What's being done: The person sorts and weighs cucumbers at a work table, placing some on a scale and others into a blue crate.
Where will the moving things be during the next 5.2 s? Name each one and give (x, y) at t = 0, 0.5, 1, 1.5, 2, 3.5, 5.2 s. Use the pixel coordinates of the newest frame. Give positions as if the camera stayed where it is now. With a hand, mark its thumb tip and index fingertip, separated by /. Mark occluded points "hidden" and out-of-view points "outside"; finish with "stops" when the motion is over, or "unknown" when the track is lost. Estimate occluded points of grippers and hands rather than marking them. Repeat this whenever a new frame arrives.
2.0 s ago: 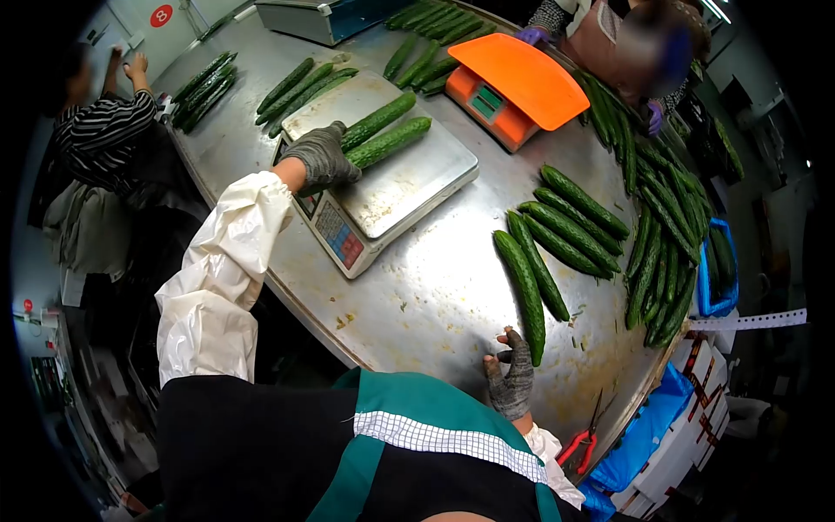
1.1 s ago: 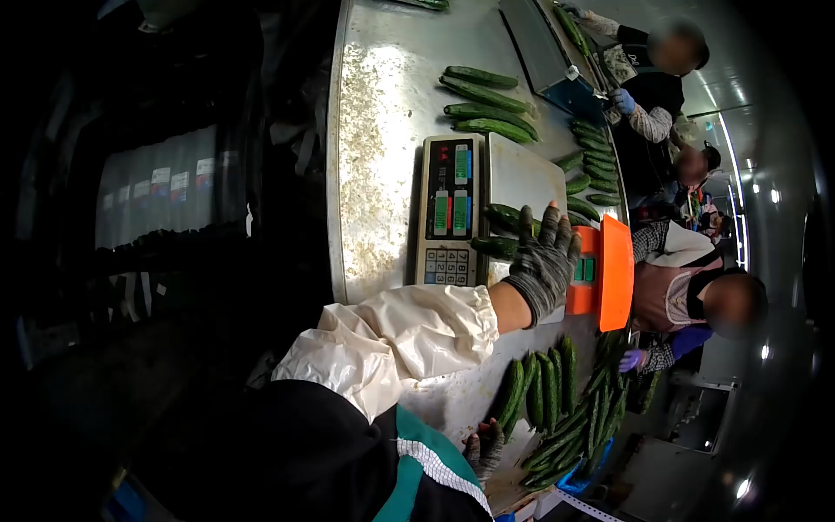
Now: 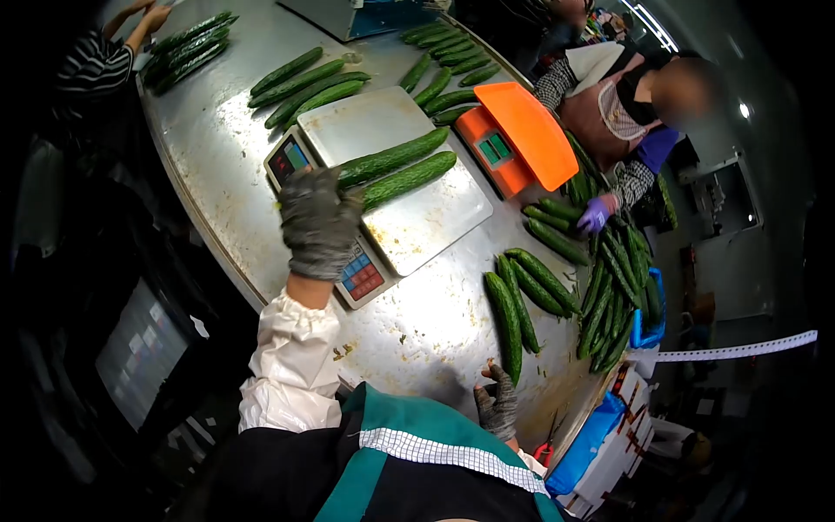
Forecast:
curved dark green cucumber: hidden (542, 281) (542, 281) (539, 276) (550, 295) (538, 323) hidden
left hand: (355, 191)/(338, 170) (329, 182)/(322, 188) (332, 187)/(328, 177) (347, 181)/(332, 171) (348, 194)/(332, 178) (351, 210)/(333, 189) unknown
right hand: (476, 388)/(492, 367) (492, 383)/(505, 365) (564, 355)/(566, 354) (564, 309)/(574, 293) (571, 324)/(558, 335) (560, 331)/(563, 324) unknown

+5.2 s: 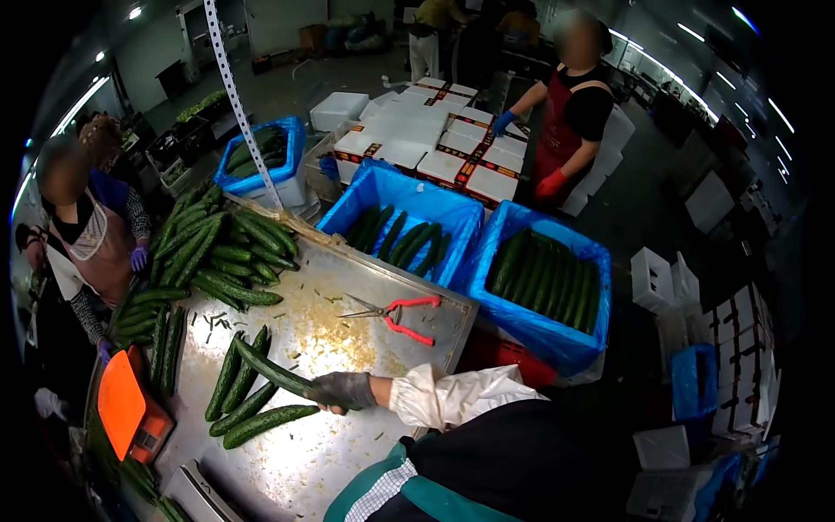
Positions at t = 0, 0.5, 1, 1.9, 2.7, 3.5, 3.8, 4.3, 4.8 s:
curved dark green cucumber: hidden (330, 388) (333, 384) (334, 384) (336, 383) (332, 396) (330, 401) (303, 445) (295, 458)

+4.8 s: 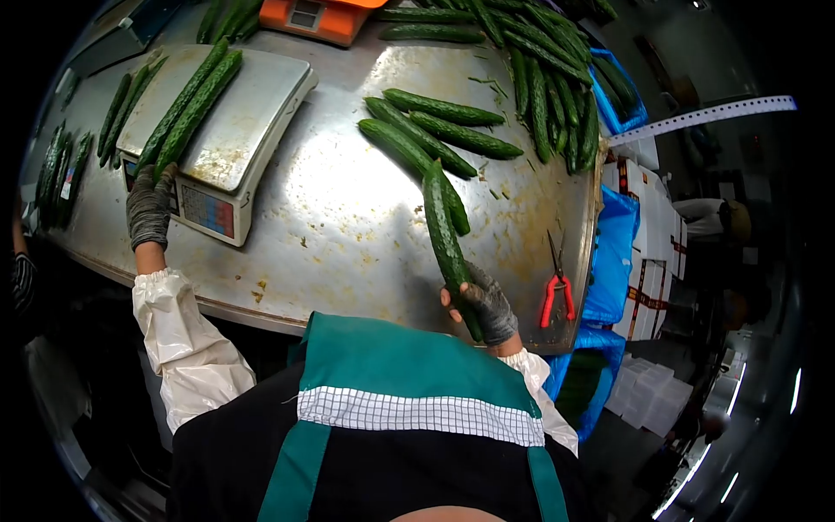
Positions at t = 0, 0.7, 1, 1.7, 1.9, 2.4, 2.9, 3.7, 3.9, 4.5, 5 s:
long bumpy green cucumber: (198, 114) (156, 107) (85, 154) (102, 187) (106, 186) (145, 174) (183, 171) (135, 172) (137, 162) (272, 139) (357, 183)
curved dark green cucumber: (447, 245) (393, 204) (239, 120) (185, 108) (182, 114) (206, 121) (207, 122) (221, 82) (226, 79) (343, 127) (409, 186)
left hand: (170, 164)/(152, 163) (129, 188)/(140, 195) (86, 252)/(106, 253) (108, 275)/(120, 267) (110, 274)/(122, 267) (137, 272)/(150, 249) (172, 268)/(180, 249) (150, 263)/(168, 254) (152, 257)/(172, 251) (241, 239)/(266, 243) (333, 245)/(345, 257)
right hand: (464, 285)/(449, 266) (404, 215)/(393, 217) (234, 133)/(264, 131) (183, 126)/(210, 94) (181, 129)/(208, 99) (226, 115)/(237, 85) (219, 109)/(242, 82) (189, 146)/(213, 90) (203, 139)/(224, 82) (346, 193)/(366, 132) (430, 242)/(435, 201)

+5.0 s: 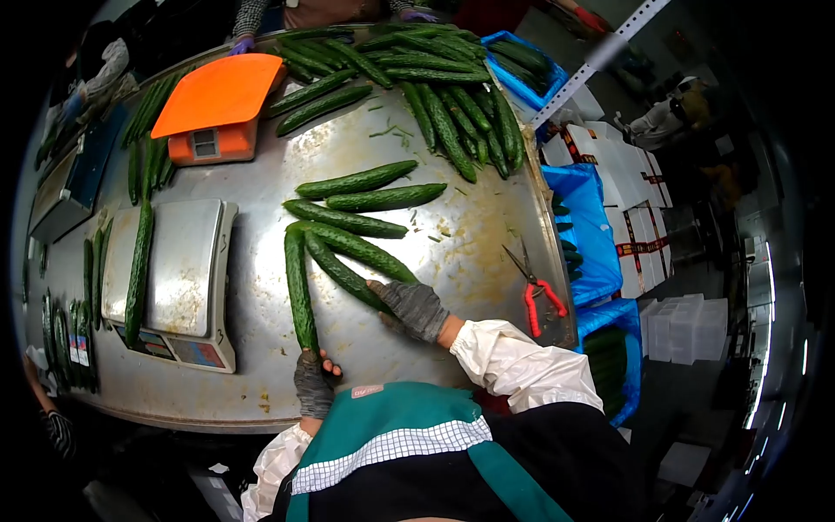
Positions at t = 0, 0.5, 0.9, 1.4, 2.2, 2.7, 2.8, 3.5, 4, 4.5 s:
long bumpy green cucumber: (300, 290) (315, 283) (323, 281) stops
slender green cucumber: (356, 181) (356, 181) (356, 181) (356, 182) (350, 186) (361, 170) (367, 170) (349, 280) (309, 303) (317, 304)
long bright green cucumber: (360, 251) (360, 251) (360, 251) (360, 251) (360, 251) (360, 251) (360, 251) (360, 251) (349, 235) (348, 234)
left hand: (304, 348)/(319, 354) (351, 319)/(360, 328) (373, 306)/(382, 315) (377, 307)/(387, 318) (323, 286)/(334, 303) (329, 281)/(338, 295) (330, 283)/(338, 298) (367, 315)/(371, 313) (337, 320)/(339, 320) (342, 312)/(342, 315)
right hand: (385, 314)/(373, 277) (394, 292)/(391, 265) (399, 291)/(397, 267) (410, 178)/(412, 158) (387, 186)/(387, 167) (398, 166)/(399, 183) (403, 166)/(402, 186) (378, 319)/(375, 308) (395, 256)/(408, 239) (390, 252)/(404, 257)

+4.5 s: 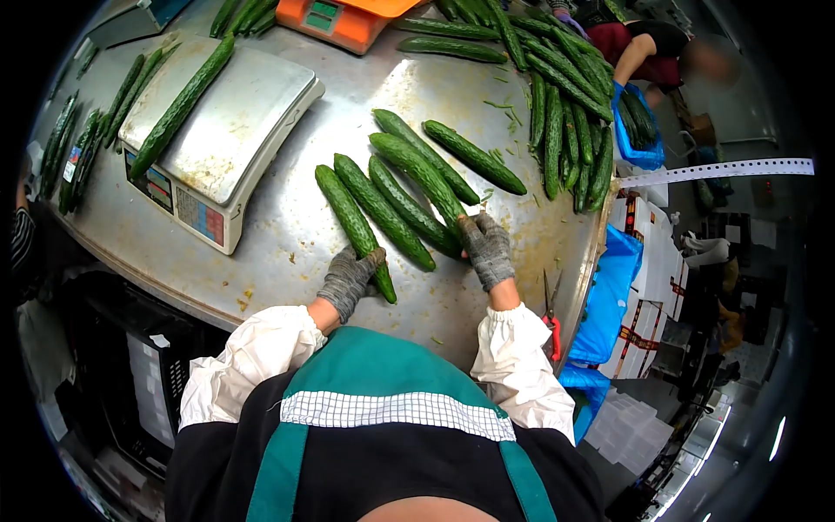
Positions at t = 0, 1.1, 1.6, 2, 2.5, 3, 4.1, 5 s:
slender green cucumber: (355, 228) (359, 226) (359, 226) (359, 226) (319, 243) (206, 160) (343, 181) (320, 184)
long bright green cucumber: (424, 179) (425, 219) (470, 269) (468, 280) (476, 271) (471, 279) (473, 215) (503, 254)
left hand: (380, 250)/(376, 252) (375, 249)/(373, 262) (388, 273)/(367, 272) (396, 265)/(351, 242) (326, 275)/(317, 263) (209, 245)/(198, 203) (337, 245)/(323, 209) (322, 243)/(304, 210)
right hand: (460, 219)/(466, 230) (455, 271)/(444, 279) (485, 315)/(472, 319) (480, 324)/(468, 330) (487, 319)/(473, 325) (481, 323)/(469, 327) (499, 263)/(511, 255) (486, 85)/(487, 56)

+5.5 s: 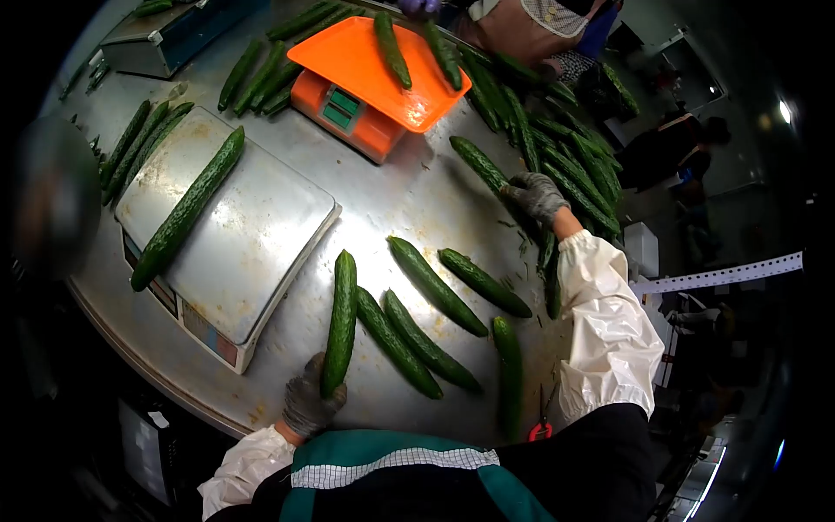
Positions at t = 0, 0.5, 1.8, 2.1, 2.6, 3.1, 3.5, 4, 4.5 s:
long dark green cucumber: (188, 209) (188, 209) (188, 209) (188, 209) (188, 209) (190, 200) (179, 178) (181, 50) hidden
slender green cucumber: (341, 324) (401, 328) (420, 297) (420, 299) (419, 319) stops
straight ridged green cucumber: (491, 176) (406, 240) (258, 196) (258, 196) (258, 196) (238, 192) (226, 182) (201, 57) hidden
left hand: (341, 385)/(327, 352) (418, 370)/(399, 337) (419, 367)/(410, 324) (426, 371)/(407, 322) (235, 303)/(164, 263) (187, 276)/(158, 211) (164, 250)/(146, 189) (188, 74)/(176, 76) (206, 57)/(208, 51)
right hand: (506, 194)/(512, 188) (402, 220)/(381, 231) (230, 224)/(241, 253) (341, 245)/(336, 277) (456, 352)/(455, 355) (461, 396)/(461, 394) (464, 395)/(463, 393) (472, 419)/(477, 414) (473, 427)/(476, 428)

